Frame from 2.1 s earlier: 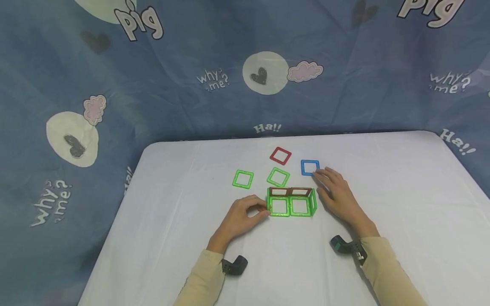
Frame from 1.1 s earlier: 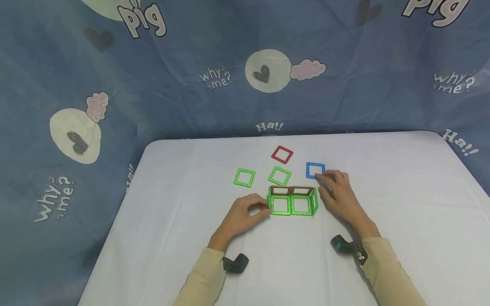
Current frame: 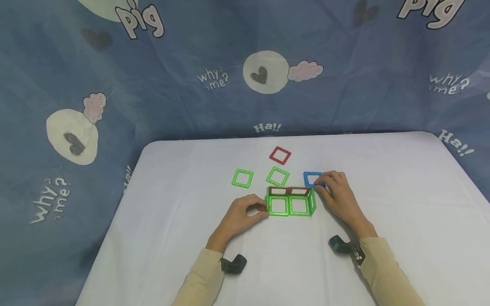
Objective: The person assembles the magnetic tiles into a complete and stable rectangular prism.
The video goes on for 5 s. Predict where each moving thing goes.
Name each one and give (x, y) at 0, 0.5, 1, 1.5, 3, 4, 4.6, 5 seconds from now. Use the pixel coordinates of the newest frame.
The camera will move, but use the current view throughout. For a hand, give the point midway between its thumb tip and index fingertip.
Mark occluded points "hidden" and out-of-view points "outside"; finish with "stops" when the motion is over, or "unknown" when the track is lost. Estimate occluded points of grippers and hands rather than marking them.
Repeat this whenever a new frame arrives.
blue square magnetic tile: (313, 179) (315, 178) (317, 178) (318, 177) (299, 189) (287, 202) (284, 206) (282, 207)
right hand: (309, 186) (314, 178) (317, 175) (317, 174) (297, 186) (282, 198) (278, 202) (276, 204)

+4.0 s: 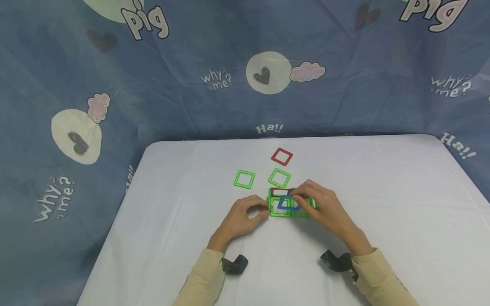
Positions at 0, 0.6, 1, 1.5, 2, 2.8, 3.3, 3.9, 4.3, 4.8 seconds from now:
blue square magnetic tile: (289, 202) (286, 206) (285, 208) (283, 210) stops
right hand: (284, 199) (280, 203) (279, 205) (277, 206) (274, 209) stops

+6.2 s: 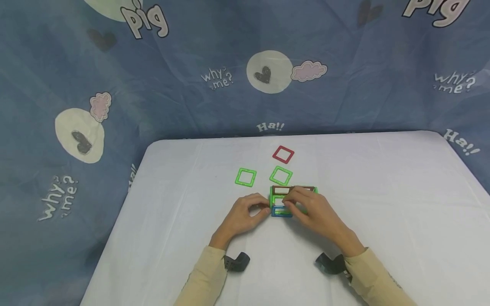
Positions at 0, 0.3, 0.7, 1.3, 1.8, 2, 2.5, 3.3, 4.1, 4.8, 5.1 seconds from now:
green square magnetic tile: (281, 176) (281, 176) (281, 176) (281, 176) (281, 176) (281, 176) (281, 176) (283, 176) (297, 177) (305, 175) (307, 175)
right hand: (277, 204) (282, 200) (295, 190) (310, 183) (302, 181) (296, 180) (290, 177) (288, 177) (298, 179) (304, 181) (305, 182)

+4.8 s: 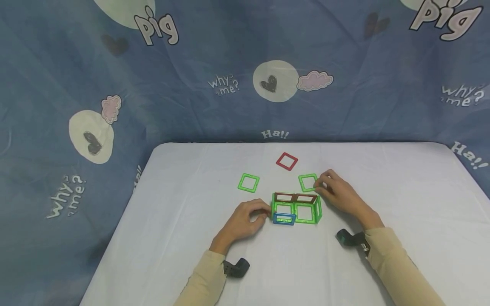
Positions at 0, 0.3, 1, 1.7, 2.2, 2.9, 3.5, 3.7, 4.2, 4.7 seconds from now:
green square magnetic tile: (309, 183) (311, 183) (317, 180) (327, 181) (335, 181) (337, 183) (337, 183) (337, 183) (334, 185) (331, 188)
right hand: (307, 189) (308, 190) (318, 185) (332, 179) (339, 178) (338, 179) (338, 179) (339, 180) (337, 182) (334, 185)

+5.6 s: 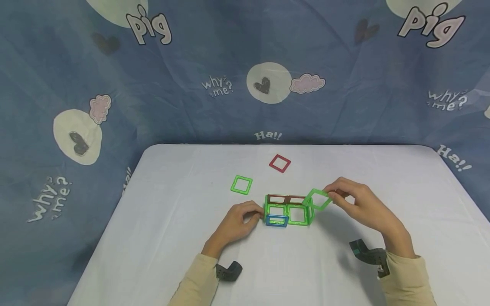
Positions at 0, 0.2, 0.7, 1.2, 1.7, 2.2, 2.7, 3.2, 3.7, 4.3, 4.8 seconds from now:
green square magnetic tile: (317, 200) (314, 203) (307, 207) (303, 210) (302, 212) (301, 214) (300, 215) (299, 218) stops
right hand: (319, 196) (315, 198) (308, 203) (305, 205) (302, 207) (301, 209) (300, 211) (299, 212) stops

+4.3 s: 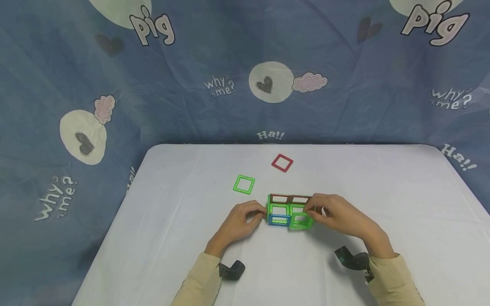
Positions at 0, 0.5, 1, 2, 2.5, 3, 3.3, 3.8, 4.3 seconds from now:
right hand: (299, 214) (300, 214) (299, 215) (298, 213) (310, 196) (306, 219) (305, 223) stops

